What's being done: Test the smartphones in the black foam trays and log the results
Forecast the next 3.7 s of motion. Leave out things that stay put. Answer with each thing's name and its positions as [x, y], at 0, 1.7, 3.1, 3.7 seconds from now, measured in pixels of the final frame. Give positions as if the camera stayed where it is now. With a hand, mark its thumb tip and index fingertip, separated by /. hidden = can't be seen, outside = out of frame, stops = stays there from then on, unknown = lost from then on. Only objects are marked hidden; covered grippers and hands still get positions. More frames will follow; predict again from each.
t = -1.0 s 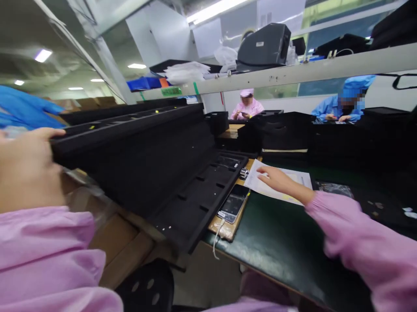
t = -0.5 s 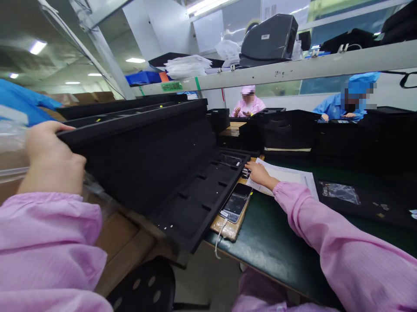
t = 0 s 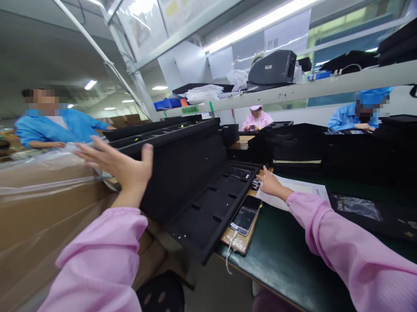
black foam tray with four smartphones: hidden outside hidden [353, 273]
left hand: [162, 153]/[131, 131] outside unknown

